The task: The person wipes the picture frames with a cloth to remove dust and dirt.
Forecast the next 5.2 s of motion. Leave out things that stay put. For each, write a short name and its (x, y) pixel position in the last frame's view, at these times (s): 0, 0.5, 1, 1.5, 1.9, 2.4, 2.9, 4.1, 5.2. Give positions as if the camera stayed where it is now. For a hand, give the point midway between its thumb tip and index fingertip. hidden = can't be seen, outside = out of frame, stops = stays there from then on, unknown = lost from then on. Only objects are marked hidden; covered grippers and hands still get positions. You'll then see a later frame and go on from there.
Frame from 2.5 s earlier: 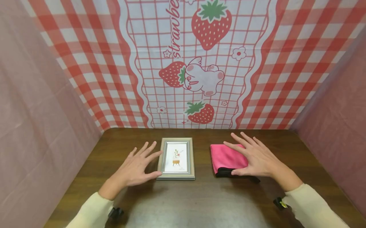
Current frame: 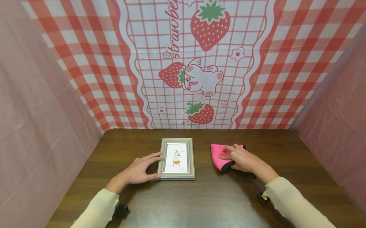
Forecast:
pink cloth with black trim: (228, 157) (227, 155) (222, 153) (211, 156) (203, 158) (201, 163) (201, 164) (199, 156) (198, 146)
right hand: (227, 162) (227, 157) (223, 153) (212, 156) (203, 161) (198, 168) (198, 170) (196, 161) (196, 150)

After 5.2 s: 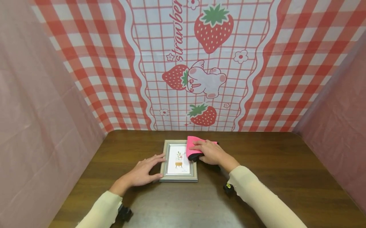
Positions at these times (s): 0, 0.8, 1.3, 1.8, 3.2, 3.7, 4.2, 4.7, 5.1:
pink cloth with black trim: (201, 148) (202, 160) (203, 168) (204, 172) (201, 150) (201, 148) (202, 151) (202, 159) (203, 168)
right hand: (198, 152) (199, 165) (200, 174) (200, 179) (198, 154) (198, 152) (198, 155) (200, 164) (201, 174)

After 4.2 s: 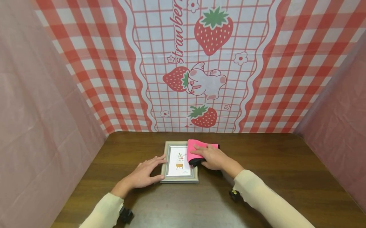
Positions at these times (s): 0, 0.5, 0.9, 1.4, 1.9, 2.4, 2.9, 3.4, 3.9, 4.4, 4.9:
pink cloth with black trim: (202, 153) (203, 160) (204, 169) (204, 173) (204, 165) (208, 161) (207, 162) (202, 165) (197, 167) stops
right hand: (199, 156) (200, 165) (202, 175) (202, 178) (205, 165) (209, 159) (208, 160) (202, 162) (197, 165) stops

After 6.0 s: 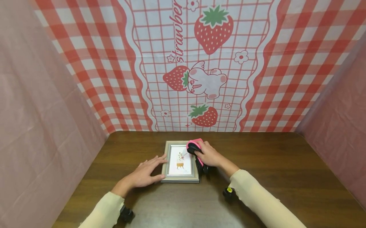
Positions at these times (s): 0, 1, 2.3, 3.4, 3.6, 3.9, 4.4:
pink cloth with black trim: (198, 153) (198, 152) (199, 168) (199, 166) (199, 164) (198, 160) (198, 154)
right hand: (198, 146) (198, 147) (198, 164) (197, 160) (198, 158) (198, 154) (198, 148)

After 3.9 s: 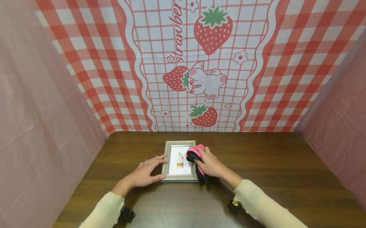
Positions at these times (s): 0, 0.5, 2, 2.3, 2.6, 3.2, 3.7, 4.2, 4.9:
pink cloth with black trim: (198, 160) (198, 154) (198, 154) (198, 157) (199, 162) (199, 169) (203, 166) (208, 159) (204, 142)
right hand: (198, 154) (197, 148) (199, 150) (198, 153) (198, 157) (199, 165) (202, 160) (207, 152) (205, 139)

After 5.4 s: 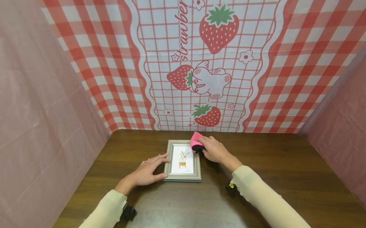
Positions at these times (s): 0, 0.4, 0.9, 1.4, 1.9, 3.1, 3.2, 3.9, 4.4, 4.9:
pink cloth with black trim: (202, 144) (202, 145) (203, 145) (199, 143) (190, 141) (183, 142) (185, 141) (199, 142) (198, 142) (195, 142)
right hand: (203, 144) (201, 148) (200, 147) (194, 146) (184, 146) (178, 145) (180, 145) (195, 143) (194, 144) (189, 143)

